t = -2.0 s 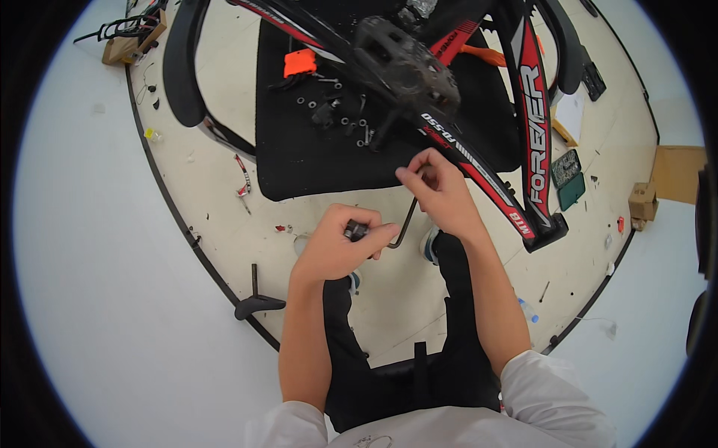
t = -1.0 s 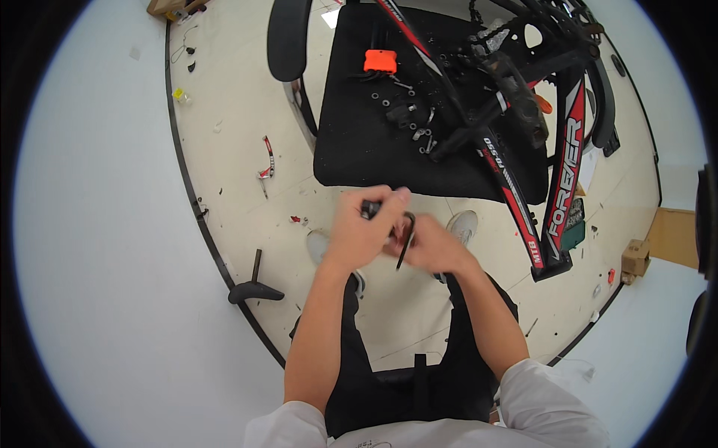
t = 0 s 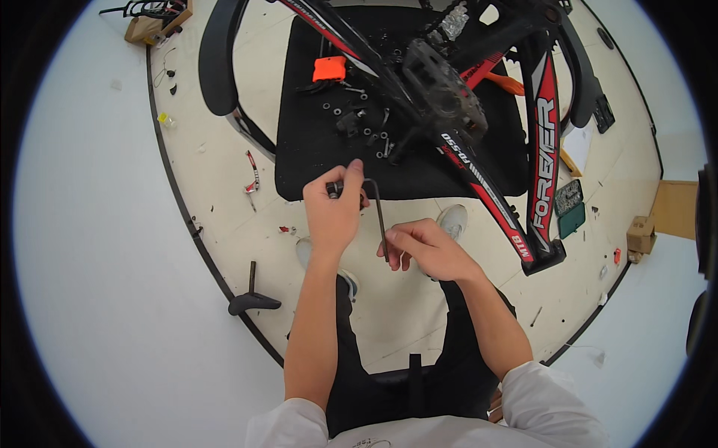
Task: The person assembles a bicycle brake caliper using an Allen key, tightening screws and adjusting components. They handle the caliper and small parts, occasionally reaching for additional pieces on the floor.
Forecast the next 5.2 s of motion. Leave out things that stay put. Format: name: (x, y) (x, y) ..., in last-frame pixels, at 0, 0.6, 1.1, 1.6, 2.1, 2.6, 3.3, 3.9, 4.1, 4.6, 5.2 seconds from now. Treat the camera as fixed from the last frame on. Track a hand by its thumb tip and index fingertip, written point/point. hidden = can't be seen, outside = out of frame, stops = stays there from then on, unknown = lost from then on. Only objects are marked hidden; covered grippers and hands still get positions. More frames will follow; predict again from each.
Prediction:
black brake caliper: (335, 189) (342, 238) (291, 208) (360, 233) (332, 200) (348, 219) (366, 232) (345, 219) (345, 223) (354, 222) (324, 230)
black L-shaped Allen key: (380, 213) (374, 222) (331, 228) (396, 218) (374, 228) (401, 235) (413, 212) (407, 201) (410, 210) (391, 228) (347, 229)
left hand: (359, 161)/(363, 195) (367, 230)/(351, 252) (303, 181)/(309, 211) (387, 225)/(369, 248) (351, 174)/(348, 204) (374, 208)/(363, 232) (387, 222)/(373, 243) (362, 206)/(348, 218) (363, 206)/(348, 216) (360, 203)/(349, 221) (313, 180)/(318, 215)
right hand: (389, 236)/(387, 258) (387, 186)/(380, 196) (341, 252)/(332, 266) (412, 194)/(400, 186) (384, 252)/(372, 256) (398, 266)/(390, 250) (417, 186)/(401, 212) (460, 166)/(413, 198) (426, 186)/(402, 249) (377, 249)/(381, 261) (358, 256)/(352, 265)

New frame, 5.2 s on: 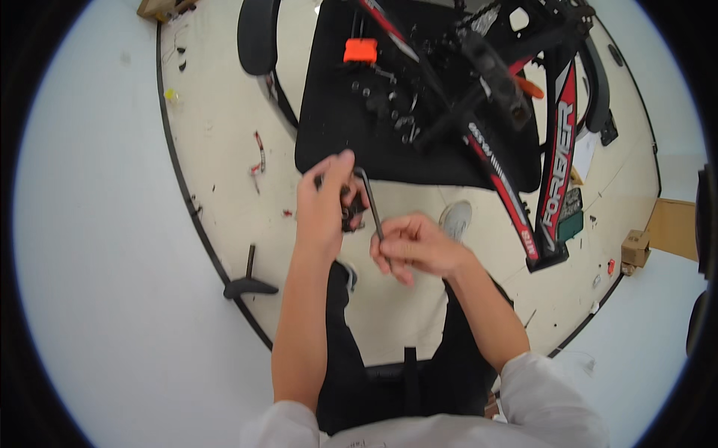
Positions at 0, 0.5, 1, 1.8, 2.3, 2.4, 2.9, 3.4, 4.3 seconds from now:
black brake caliper: (349, 206) (369, 204) (364, 225) (362, 232) (320, 176) (343, 199) (380, 182) (404, 176) (361, 188)
black L-shaped Allen key: (372, 207) (421, 193) (404, 195) (400, 200) (371, 188) (372, 190) (425, 177) (427, 168) (391, 178)
left hand: (343, 154)/(343, 191) (391, 197)/(376, 216) (391, 193)/(384, 220) (389, 204)/(376, 231) (342, 151)/(346, 178) (342, 148)/(346, 178) (398, 171)/(389, 185) (398, 127)/(402, 159) (369, 150)/(368, 158)
right hand: (383, 235)/(374, 245) (441, 182)/(434, 181) (411, 202)/(392, 192) (425, 175)/(403, 185) (400, 207)/(375, 228) (392, 204)/(371, 221) (469, 167)/(434, 166) (426, 205)/(415, 198) (398, 215)/(384, 225)

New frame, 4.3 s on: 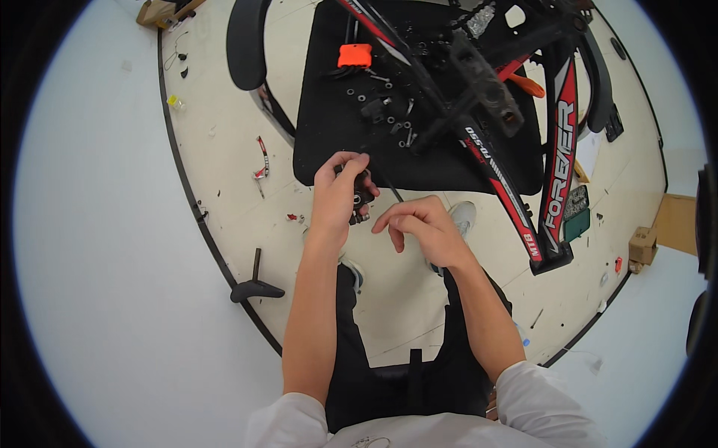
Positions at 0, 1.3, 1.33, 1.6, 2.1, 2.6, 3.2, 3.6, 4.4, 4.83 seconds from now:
black brake caliper: (359, 195) (417, 199) (418, 199) (411, 204) (380, 205) (353, 198) (345, 204) (354, 204) (348, 206) (343, 211)
black L-shaped Allen key: (389, 185) (476, 171) (475, 171) (464, 172) (429, 169) (404, 162) (399, 165) (413, 184) (401, 174) (398, 179)
left hand: (367, 157)/(366, 165) (415, 158)/(418, 170) (417, 159)/(419, 170) (414, 160)/(416, 171) (387, 160)/(387, 174) (362, 157)/(361, 174) (353, 157)/(350, 177) (368, 164)/(363, 186) (356, 159)/(349, 186) (352, 160)/(344, 188)
right hand: (396, 222)/(382, 232) (484, 170)/(474, 166) (481, 170)/(471, 166) (465, 170)/(458, 166) (430, 163)/(418, 165) (446, 163)/(443, 190) (441, 178)/(437, 155) (456, 170)/(445, 179) (443, 176)/(430, 179) (439, 204)/(432, 174)

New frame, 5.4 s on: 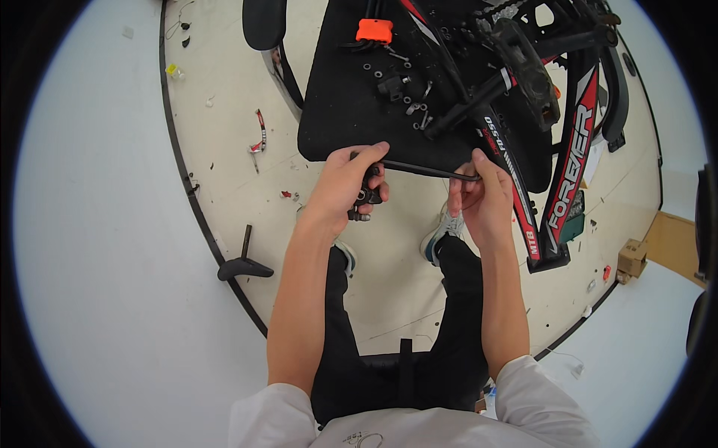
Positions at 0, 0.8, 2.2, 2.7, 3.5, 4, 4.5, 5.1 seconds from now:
black brake caliper: (366, 193) (359, 185) (361, 152) (358, 166) (370, 171) (358, 170) stops
black L-shaped Allen key: (430, 170) (419, 159) (425, 145) (416, 145) (430, 154) (416, 146) (412, 144) (417, 149)
left hand: (387, 145)/(376, 170) (380, 139)/(371, 160) (387, 130)/(376, 153) (373, 120)/(365, 145) (385, 137)/(376, 147) (372, 131)/(364, 145) (370, 133)/(362, 148) (372, 134)/(360, 152)
right hand: (479, 150)/(469, 182) (459, 166)/(443, 159) (464, 144)/(450, 172) (454, 168)/(447, 146) (476, 141)/(459, 153) (452, 150)/(445, 146) stops

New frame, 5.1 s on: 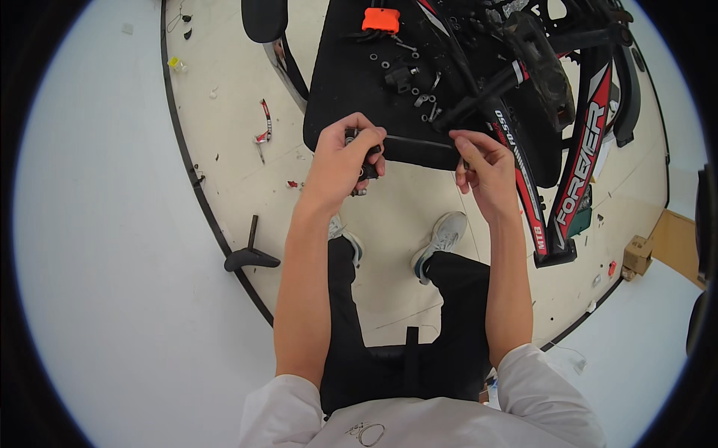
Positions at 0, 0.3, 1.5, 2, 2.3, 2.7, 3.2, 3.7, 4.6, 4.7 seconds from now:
black brake caliper: (366, 166) (355, 168) (354, 163) (353, 171) (358, 167) (368, 168) (376, 167) (348, 154) (352, 139) (352, 139)
black L-shaped Allen key: (425, 142) (414, 142) (414, 130) (416, 149) (419, 145) (431, 149) (435, 133) (437, 179) (392, 171) (392, 170)
left hand: (380, 127)/(368, 146) (371, 126)/(361, 145) (367, 117)/(357, 142) (363, 121)/(361, 143) (366, 133)/(367, 137) (383, 137)/(376, 137) (382, 127)/(382, 139) (334, 112)/(346, 123) (373, 114)/(371, 135) (372, 112)/(372, 135)
right hand: (458, 146)/(451, 134) (461, 149)/(449, 145) (457, 153)/(451, 134) (465, 150)/(455, 154) (475, 140)/(462, 152) (479, 139)/(468, 152) (490, 125)/(469, 128) (463, 130)/(450, 145) (385, 173)/(385, 198) (384, 173)/(385, 197)

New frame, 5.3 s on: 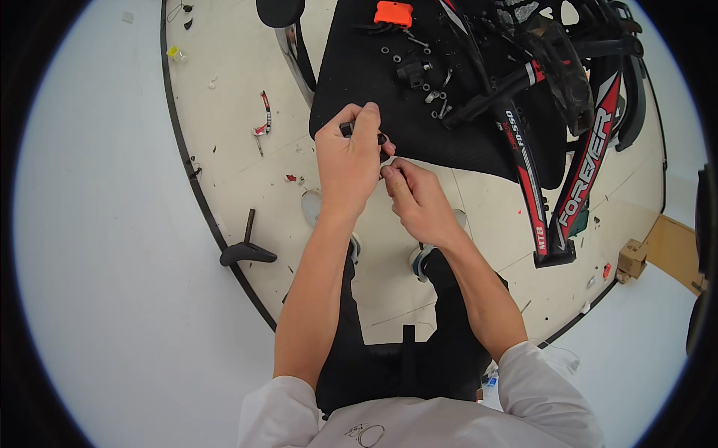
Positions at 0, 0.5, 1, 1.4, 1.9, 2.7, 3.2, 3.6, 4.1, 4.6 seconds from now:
black brake caliper: (357, 133) (355, 133) (360, 143) (365, 171) (375, 169) (412, 151) (425, 154) (437, 161) stops
black L-shaped Allen key: (390, 170) (402, 201) (400, 204) (402, 200) (405, 200) (440, 218) (449, 196) (456, 179) (454, 202) (443, 220)
left hand: (373, 106)/(378, 137) (367, 107)/(371, 137) (362, 108)/(370, 137) (357, 113)/(360, 136) (376, 111)/(378, 137) (444, 154)/(419, 134) (449, 152)/(427, 150) (455, 164)/(441, 157) (438, 167)/(429, 155) (440, 162)/(426, 159)
right hand: (387, 172)/(387, 190) (382, 171)/(387, 190) (380, 171)/(386, 192) (379, 186)/(386, 197) (385, 195)/(392, 197) (441, 148)/(437, 173) (446, 147)/(434, 175) (466, 134)/(443, 168) (463, 128)/(435, 163) (448, 134)/(429, 161)

